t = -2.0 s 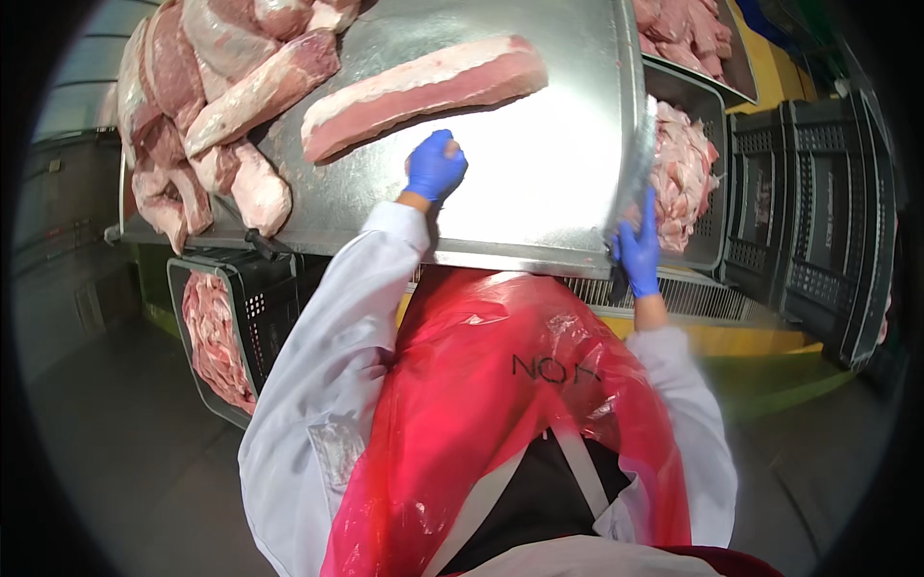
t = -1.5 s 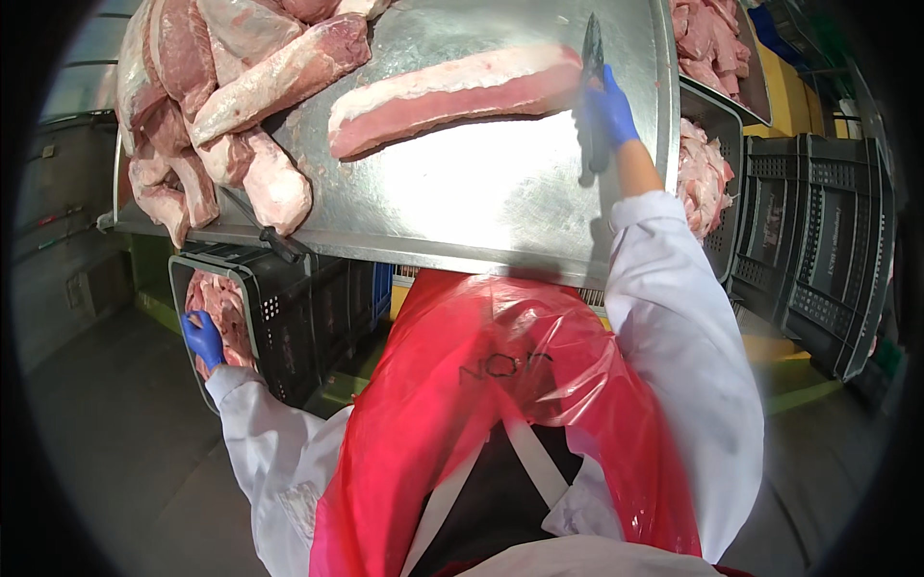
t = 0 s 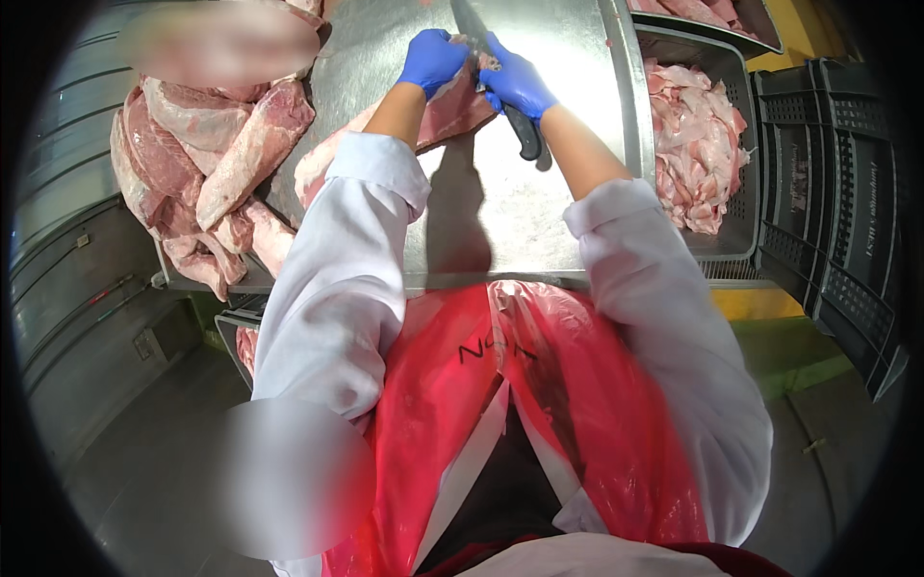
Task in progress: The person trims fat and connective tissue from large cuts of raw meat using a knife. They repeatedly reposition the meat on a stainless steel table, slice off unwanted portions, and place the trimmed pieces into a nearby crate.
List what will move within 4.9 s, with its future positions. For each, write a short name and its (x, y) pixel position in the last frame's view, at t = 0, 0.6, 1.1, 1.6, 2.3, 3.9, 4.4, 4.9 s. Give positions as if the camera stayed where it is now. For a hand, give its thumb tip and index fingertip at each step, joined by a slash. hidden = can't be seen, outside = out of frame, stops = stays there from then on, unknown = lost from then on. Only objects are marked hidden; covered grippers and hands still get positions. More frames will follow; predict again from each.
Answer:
black-handled butcher knife: (494, 69) (494, 118) (447, 169) (432, 114) (391, 165) (339, 205) (323, 200) (412, 276)
long pork loin: (426, 121) (426, 104) (404, 114) (383, 109) (360, 129) hidden (371, 112) (371, 112)
left hand: (461, 45)/(456, 53) (466, 21)/(459, 29) (441, 9)/(438, 24) (401, 8)/(396, 17) outside/(334, 10) unknown
right hand: (487, 78)/(493, 41) (473, 101)/(471, 72) (439, 147)/(440, 112) (421, 113)/(424, 73) (385, 157)/(383, 114) (336, 207)/(334, 172) (312, 202)/(308, 168) (437, 287)/(404, 252)

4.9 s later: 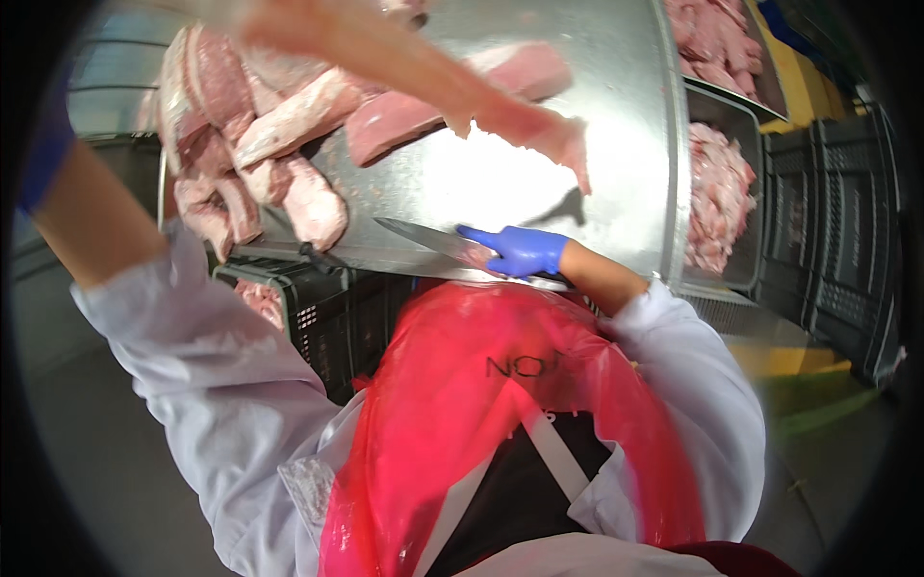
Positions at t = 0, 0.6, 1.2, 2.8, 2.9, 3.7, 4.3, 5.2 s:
black-handled butcher knife: (465, 251) (630, 204) (611, 179) (463, 59) (447, 56) (478, 116) (476, 181) (582, 43)
long pork loin: (450, 98) (450, 98) (450, 98) (450, 98) (450, 98) (501, 167) (528, 153) (521, 154)
long strip of fat: (411, 72) (505, 167) (496, 197) (275, 267) (255, 284) hidden hidden hidden
right hand: (490, 265)/(461, 227) (637, 223)/(645, 185) (617, 194)/(617, 164) (473, 86)/(483, 89) (453, 78)/(465, 79) (480, 133)/(493, 129) (476, 185)/(482, 153) (579, 53)/(584, 30)

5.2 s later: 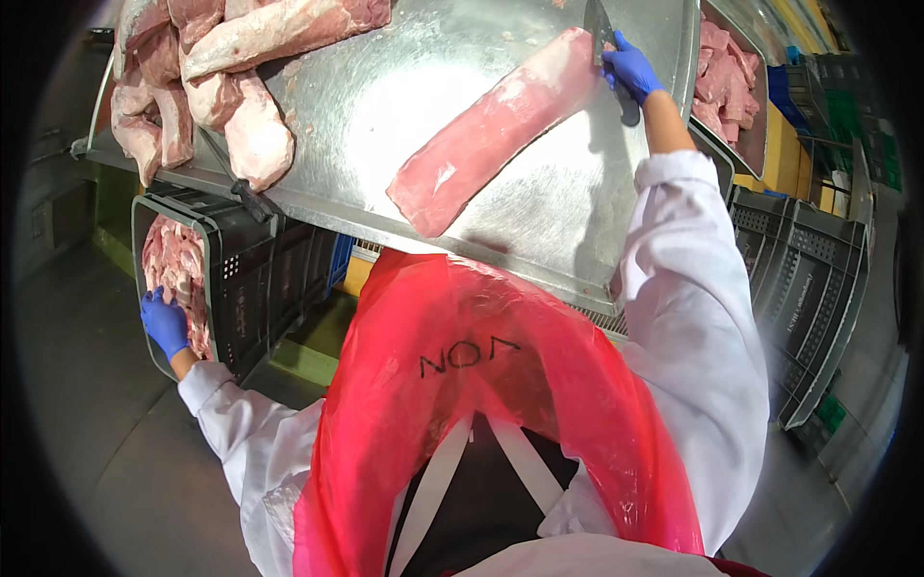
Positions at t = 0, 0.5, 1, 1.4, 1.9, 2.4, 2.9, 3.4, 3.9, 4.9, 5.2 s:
black-handled butcher knife: (603, 43) (596, 52) (606, 97) (628, 170) (595, 79) (578, 93) (590, 120) (558, 108) (572, 202) (544, 166) (520, 164)
long pork loin: (498, 130) (497, 124) (483, 123) (485, 127) (489, 121) (483, 127) (476, 129) (471, 127) (462, 134) (455, 140) (455, 142)
left hand: (168, 294)/(157, 287) (466, 194)/(459, 144) (430, 176)/(440, 134) (479, 121)/(457, 91) (547, 43)/(536, 45) (559, 30)/(549, 29) (516, 26)/(510, 27) (445, 183)/(428, 121) (451, 154)/(422, 106) (519, 51)/(511, 41) (521, 34)/(510, 30)
right hand: (598, 52)/(608, 31) (594, 65)/(593, 41) (603, 95)/(595, 65) (639, 183)/(635, 144) (596, 84)/(611, 55) (588, 100)/(572, 71) (605, 130)/(586, 98) (577, 127)/(565, 89) (590, 220)/(585, 176) (547, 161)/(537, 121) (526, 158)/(514, 118)

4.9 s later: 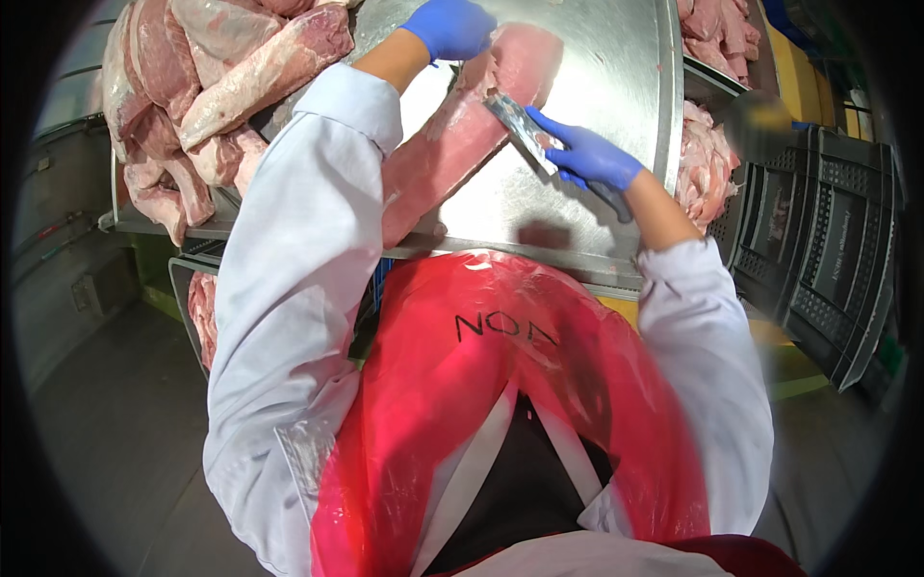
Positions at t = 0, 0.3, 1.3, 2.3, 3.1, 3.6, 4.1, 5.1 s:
black-handled butcher knife: (540, 150) (515, 153) (541, 92) (471, 38) (462, 62) (591, 160) (513, 135) (603, 161)
long pork loin: (456, 138) (451, 143) (453, 136) (543, 119) (542, 116) (545, 110) (534, 109) (536, 117)
small meat trimming: hidden hidden hidden hidden hidden hidden (452, 82) (282, 149)
left hand: (485, 39)/(476, 32) (478, 23)/(468, 22) (416, 179)/(398, 147) (464, 52)/(469, 56) (454, 62)/(456, 67) (447, 66)/(447, 74) (451, 74)/(457, 90) (274, 154)/(273, 145)
right hand: (541, 145)/(524, 105) (519, 146)/(499, 107) (532, 103)/(559, 65) (492, 57)/(471, 15) (502, 80)/(470, 50) (598, 189)/(590, 135) (529, 129)/(499, 99) (593, 194)/(614, 162)

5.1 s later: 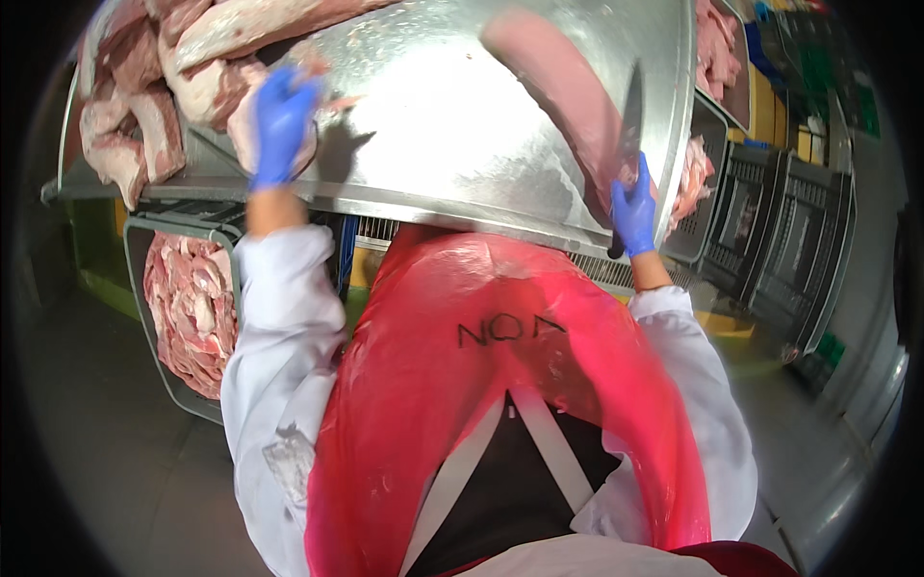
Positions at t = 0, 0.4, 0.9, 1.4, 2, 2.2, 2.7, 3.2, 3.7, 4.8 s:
black-handled butcher knife: (628, 156) (638, 163) (647, 131) (647, 97) (555, 129) (548, 136) (602, 225) (658, 241) (658, 218) (641, 229)
long pork loin: (575, 101) (575, 101) (595, 116) (574, 109) (570, 116) (522, 105) (462, 104) hidden hidden hidden
half of a trimmed pork loin: hidden hidden hidden hidden hidden (621, 103) (621, 103) (635, 99) (646, 102) hidden
small meat trimming: (315, 84) (177, 271) hidden hidden hidden hidden hidden hidden hidden hidden
left hand: (305, 87)/(302, 78) (181, 270)/(160, 258) (534, 76)/(549, 47) (525, 124)/(520, 89) (529, 139)/(528, 105) (517, 126)/(519, 77) (465, 83)/(457, 65) (617, 125)/(621, 61) (661, 84)/(647, 67) outside
right hand: (616, 183)/(637, 158) (619, 178)/(632, 172) (641, 155)/(648, 150) (641, 115)/(646, 111) (565, 148)/(569, 146) (554, 159)/(558, 155) (602, 250)/(603, 247) (651, 257)/(651, 253) (647, 244)/(647, 243) (629, 242)/(631, 240)

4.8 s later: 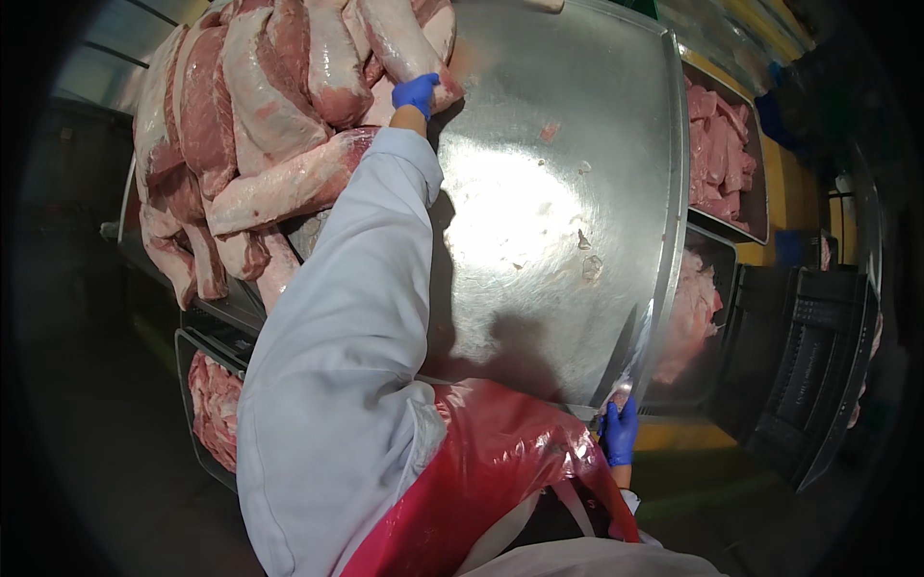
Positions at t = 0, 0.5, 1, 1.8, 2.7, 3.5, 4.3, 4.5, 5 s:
black-handled butcher knife: (624, 387) (623, 383) (633, 378) (573, 205) (549, 193) (515, 370) (619, 397) (615, 341) (563, 246)
fat-covered pork loin: (401, 40) (428, 184) (421, 214) (497, 228) (495, 235) (484, 239) (468, 267) (480, 280) (475, 284)
left hand: (426, 75)/(409, 83) (419, 239)/(393, 219) (438, 168)/(415, 140) (512, 181)/(493, 129) (508, 184)/(501, 134) (517, 180)/(488, 133) (472, 201)/(466, 185) (492, 198)/(481, 192) (469, 195)/(476, 199)
right hand: (611, 400)/(613, 399) (611, 399)/(611, 399) (620, 402)/(619, 400) (573, 194)/(592, 165) (539, 179)/(540, 151) (523, 388)/(529, 348) (609, 418)/(634, 382) (608, 357)/(634, 317) (556, 256)/(583, 224)

